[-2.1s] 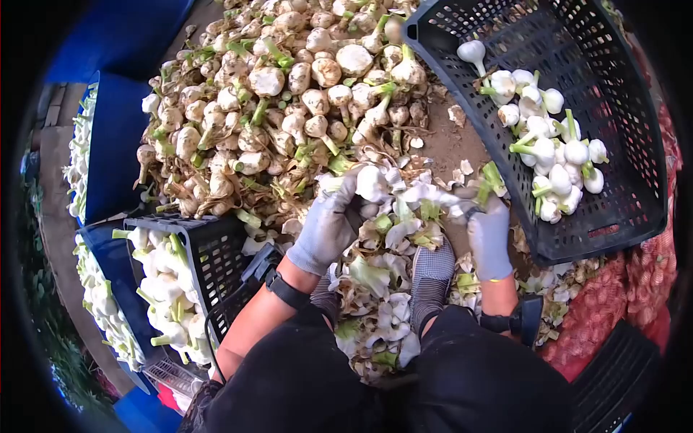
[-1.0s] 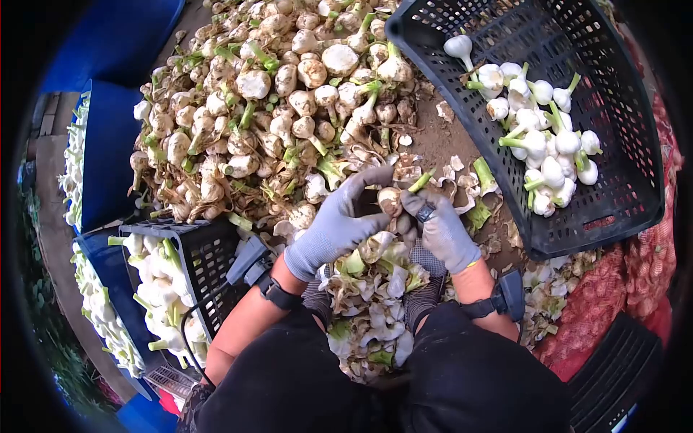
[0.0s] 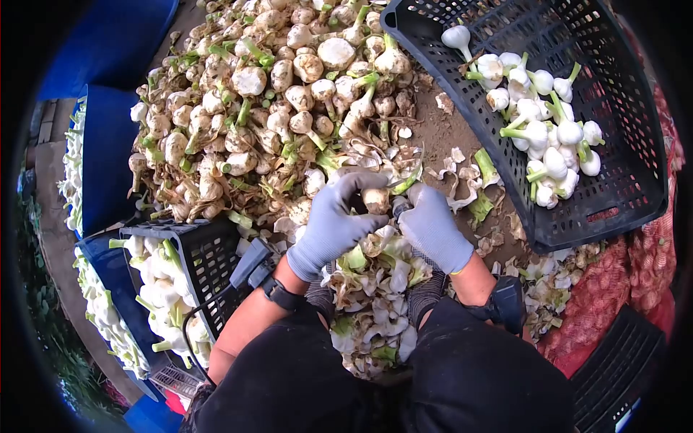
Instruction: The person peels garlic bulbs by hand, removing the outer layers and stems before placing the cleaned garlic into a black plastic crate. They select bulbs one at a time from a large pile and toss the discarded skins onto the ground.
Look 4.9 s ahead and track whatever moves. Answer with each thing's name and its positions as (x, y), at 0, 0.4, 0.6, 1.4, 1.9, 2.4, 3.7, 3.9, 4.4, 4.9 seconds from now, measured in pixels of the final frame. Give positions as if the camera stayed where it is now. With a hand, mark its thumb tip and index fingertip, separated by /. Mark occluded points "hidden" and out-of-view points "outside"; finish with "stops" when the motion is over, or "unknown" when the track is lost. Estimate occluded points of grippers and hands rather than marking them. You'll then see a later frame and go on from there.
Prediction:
garlic bulb: (376, 199) (367, 194) (367, 183) (374, 191) (369, 196) (367, 195) (369, 191) (377, 200) (568, 126) (575, 109)
left hand: (381, 217)/(381, 186) (359, 205)/(363, 171) (363, 196)/(357, 163) (379, 197)/(371, 164) (383, 209)/(374, 177) (377, 193)/(369, 175) (369, 192)/(367, 167) (362, 194)/(379, 169) (319, 186)/(316, 162) (393, 219)/(376, 162)
right hand: (398, 207)/(401, 201) (409, 210)/(406, 202) (393, 192)/(385, 189) (389, 197)/(380, 188) (405, 213)/(401, 200) (392, 204)/(388, 196) (400, 208)/(393, 184) (418, 178)/(416, 172) (572, 165)/(515, 98) (397, 198)/(382, 180)

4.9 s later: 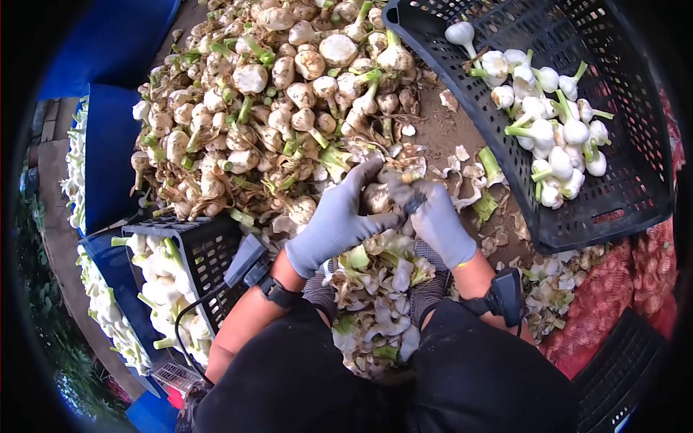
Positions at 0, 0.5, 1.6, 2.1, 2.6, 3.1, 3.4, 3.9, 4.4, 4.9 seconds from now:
garlic bulb: (377, 198) (371, 176) (364, 200) (353, 170) (377, 182) (571, 97) stops
garlic bulb: (364, 104) (364, 104) (364, 104) (364, 104) (364, 104) (364, 104) (365, 119) (393, 186) (378, 193) (371, 190)
left hand: (395, 218)/(378, 160) (383, 195)/(378, 160) (359, 179)/(370, 180) (325, 156)/(349, 157) (358, 175)/(368, 181) (360, 139)/(350, 114) (367, 162)/(367, 125) (404, 213)/(399, 167) (384, 208)/(381, 166) (373, 187)/(373, 147)
right hand: (399, 197)/(384, 178) (392, 180)/(381, 191) (400, 203)/(400, 194) (387, 216)/(390, 195) (409, 207)/(409, 160) (414, 210)/(401, 189) (412, 200)/(409, 181) (410, 173)/(402, 187) (412, 204)/(414, 198) (398, 208)/(387, 194)

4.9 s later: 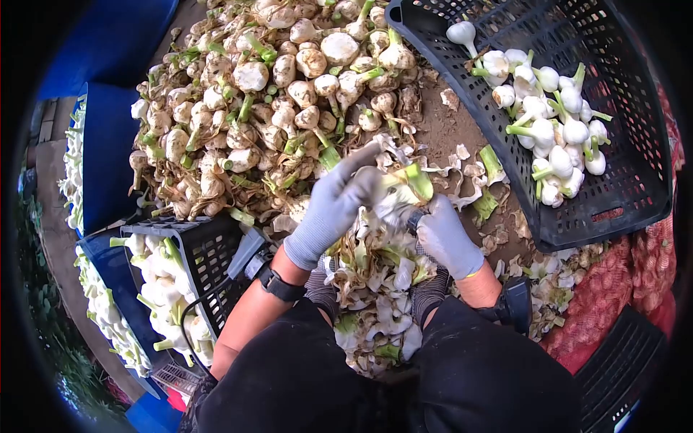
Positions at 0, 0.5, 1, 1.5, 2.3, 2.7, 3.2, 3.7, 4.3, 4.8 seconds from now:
garlic bulb: (374, 188) (351, 157) (562, 119) (562, 119) (562, 119) (562, 119) (562, 119) hidden hidden hidden
garlic bulb: hidden hidden hidden (383, 202) (379, 199) (375, 189) (369, 198) (562, 120) stops
left hand: (378, 185)/(376, 146) (321, 141)/(354, 132) (344, 234)/(336, 218) (379, 207)/(380, 196) (382, 206)/(380, 180) (376, 194)/(385, 167) (393, 211)/(388, 192) (354, 85)/(351, 69) (383, 190)/(376, 150) (382, 202)/(379, 162)
right hand: (401, 206)/(390, 193) (398, 301)/(390, 291) (384, 228)/(365, 208) (398, 212)/(398, 191) (401, 193)/(395, 198) (399, 190)/(391, 183) (411, 203)/(403, 191) (387, 119)/(374, 96) (386, 166)/(376, 173) (388, 181)/(383, 183)

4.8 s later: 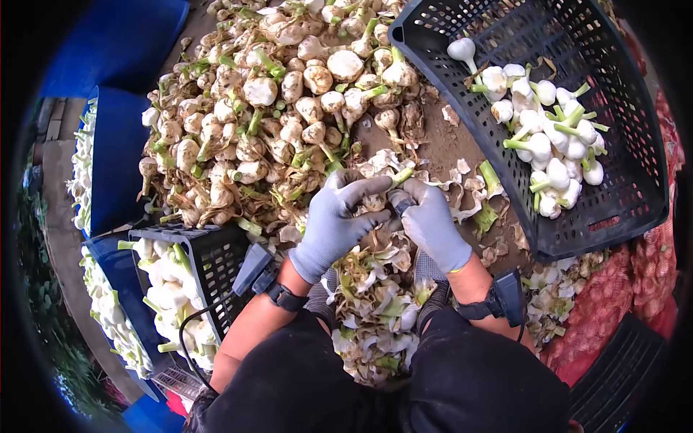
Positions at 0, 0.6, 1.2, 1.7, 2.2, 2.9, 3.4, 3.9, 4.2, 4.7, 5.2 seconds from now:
garlic bulb: (374, 200) (369, 193) (349, 191) (460, 189) (574, 193) stops
garlic bulb: (387, 119) (387, 119) (387, 119) (387, 119) (377, 198) (365, 206) (365, 196) (378, 209) (419, 207) (468, 206) (404, 173)
left hand: (384, 215)/(381, 177) (379, 209)/(367, 173) (329, 168)/(358, 155) (314, 125)/(325, 112) (377, 215)/(374, 180) (365, 222)/(369, 183) (341, 176)/(376, 171) (373, 195)/(376, 185) (386, 274)/(386, 264) (398, 258)/(403, 248) (397, 201)/(391, 169)
right hand: (390, 195)/(385, 197) (391, 198)/(382, 194) (408, 254)/(405, 250) (393, 154)/(401, 145) (407, 196)/(389, 175) (393, 210)/(381, 222) (400, 205)/(397, 196) (375, 217)/(370, 217) (458, 218)/(451, 200) (466, 230)/(487, 195) (418, 203)/(419, 161)

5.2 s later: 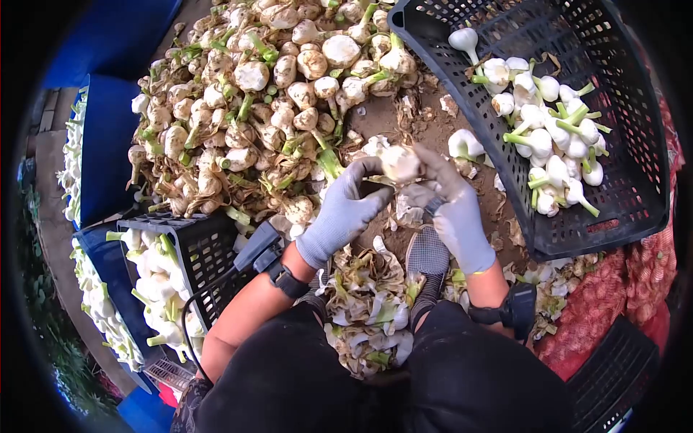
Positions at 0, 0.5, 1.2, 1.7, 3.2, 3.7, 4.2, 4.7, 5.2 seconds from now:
garlic bulb: (400, 163) (377, 186) (373, 199) (355, 188) (578, 165) stops
garlic bulb: (354, 89) (354, 89) (354, 89) (354, 89) (385, 152) (374, 191) (361, 175) (361, 199) (347, 171)
left hand: (391, 192)/(385, 159) (379, 205)/(382, 151) (371, 211)/(389, 179) (354, 184)/(359, 165) (399, 159)/(396, 142) (380, 210)/(380, 167) (367, 182)/(367, 163) (352, 172)/(374, 177) (338, 165)/(354, 159)
right hand: (413, 195)/(415, 151) (390, 176)/(380, 177) (387, 191)/(381, 184) (376, 196)/(370, 188) (390, 180)/(398, 134) (391, 177)/(383, 186) (381, 187)/(374, 181) (403, 206)/(404, 196) (372, 205)/(379, 179)

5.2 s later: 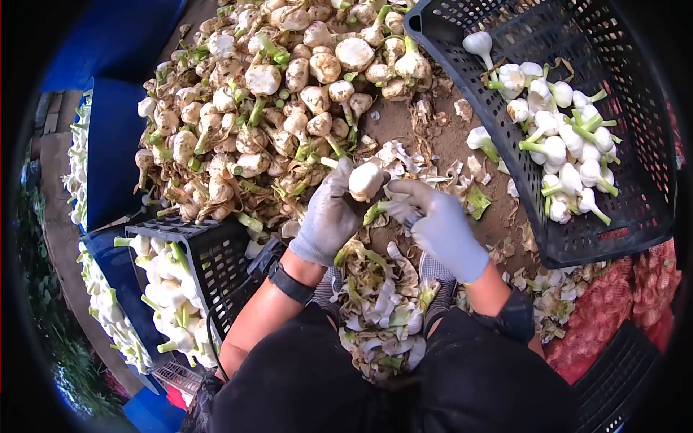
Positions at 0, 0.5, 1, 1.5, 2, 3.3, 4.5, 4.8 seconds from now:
garlic bulb: (365, 181) (379, 190) (378, 184) (393, 195) (501, 44) stops
garlic bulb: (319, 124) (319, 124) (319, 124) (319, 124) (344, 137) (374, 192) (365, 177) (409, 179)
left hand: (356, 175)/(372, 168) (366, 177)/(367, 183) (389, 190)/(373, 172) (393, 218)/(391, 203) (362, 153)/(363, 139) (370, 175)/(366, 161) (335, 168)/(343, 151) (381, 189)/(383, 165)
right hand: (389, 215)/(396, 187) (388, 192)/(398, 190) (397, 202)/(393, 190) (393, 215)/(385, 173) (412, 194)/(405, 163) (402, 214)/(387, 201) (405, 262)/(402, 256) (408, 195)/(397, 159)

